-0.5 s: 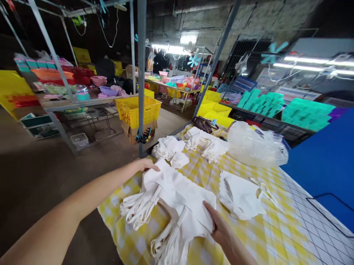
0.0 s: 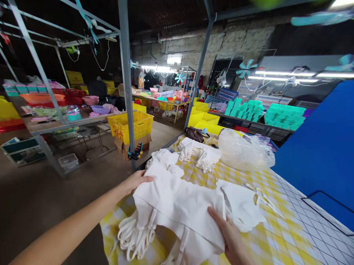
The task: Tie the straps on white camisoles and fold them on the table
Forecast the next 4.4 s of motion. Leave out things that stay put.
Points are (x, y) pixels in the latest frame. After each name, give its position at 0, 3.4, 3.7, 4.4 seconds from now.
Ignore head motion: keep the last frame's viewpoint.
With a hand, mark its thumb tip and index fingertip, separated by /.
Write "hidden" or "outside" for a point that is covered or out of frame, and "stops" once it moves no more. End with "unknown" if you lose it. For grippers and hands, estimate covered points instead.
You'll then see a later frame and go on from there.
stack of white camisoles: (177, 210) hidden hidden (248, 174)

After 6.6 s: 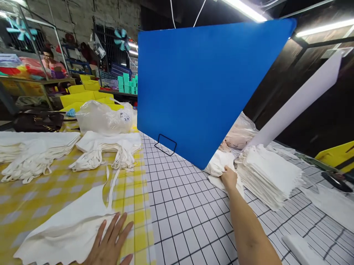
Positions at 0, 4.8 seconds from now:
white scalloped camisole: (69, 230) (85, 179)
loose pile of white camisoles: (222, 168) (62, 240)
left hand: (127, 252)/(134, 225) (75, 222)/(79, 212)
right hand: (221, 171)/(221, 173) (102, 211)/(112, 206)

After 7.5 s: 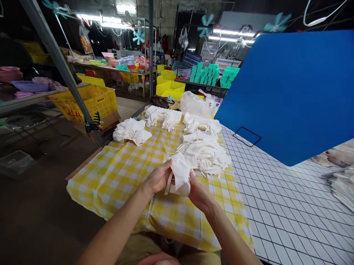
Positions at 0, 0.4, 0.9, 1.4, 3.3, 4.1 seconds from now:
white scalloped camisole: (180, 175) (190, 182) (184, 182) (195, 177) (194, 187) (185, 185)
left hand: (172, 159)/(181, 162) (166, 166)/(163, 163) (185, 173)/(185, 175) (173, 162)/(173, 158) (166, 163)/(163, 168) (176, 166)/(177, 168)
right hand: (190, 170)/(180, 172) (199, 166)/(199, 174) (194, 170)/(191, 171) (209, 165)/(211, 166) (230, 178)/(235, 182) (196, 177)/(187, 180)

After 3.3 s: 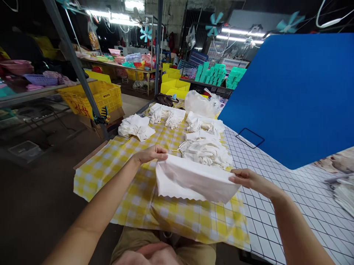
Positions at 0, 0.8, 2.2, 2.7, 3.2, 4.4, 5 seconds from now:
white scalloped camisole: (195, 181) (186, 179) (220, 176) (242, 203) (208, 198) (188, 191) (190, 190)
left hand: (169, 157)/(166, 162) (179, 160)/(180, 163) (167, 168)/(162, 170) (154, 170)/(142, 172) (173, 165)/(168, 162) (175, 168)/(176, 159) (166, 168)/(163, 167)
right hand: (231, 175)/(235, 178) (197, 172)/(189, 174) (285, 167)/(287, 168) unknown

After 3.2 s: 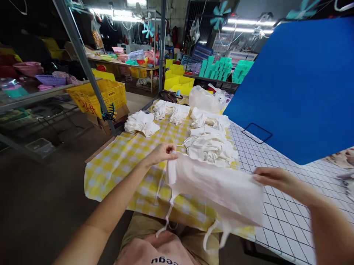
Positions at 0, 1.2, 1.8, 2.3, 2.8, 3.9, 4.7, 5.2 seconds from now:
white scalloped camisole: (213, 190) (193, 184) (195, 184) (197, 179) (198, 179) (194, 177) (197, 177) (198, 177)
left hand: (179, 158)/(174, 156) (180, 163)/(180, 155) (171, 162)/(168, 162) (174, 159)/(172, 159) (185, 175)/(185, 161) (210, 194)/(213, 182) (209, 194)/(213, 183) (211, 194)/(216, 185)
right hand: (255, 179)/(256, 183) (198, 149)/(193, 145) (229, 179)/(231, 184) (226, 172)/(228, 175) (218, 184)/(218, 175) unknown

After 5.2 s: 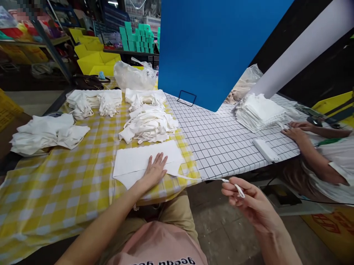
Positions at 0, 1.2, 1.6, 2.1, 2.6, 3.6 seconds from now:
left hand: (166, 169)/(168, 158) (171, 175)/(171, 180) (167, 169)/(167, 173) (164, 162)/(165, 162) stops
right hand: (234, 191)/(225, 182) (177, 176)/(179, 177) (172, 170)/(170, 173) (168, 158)/(167, 160) stops

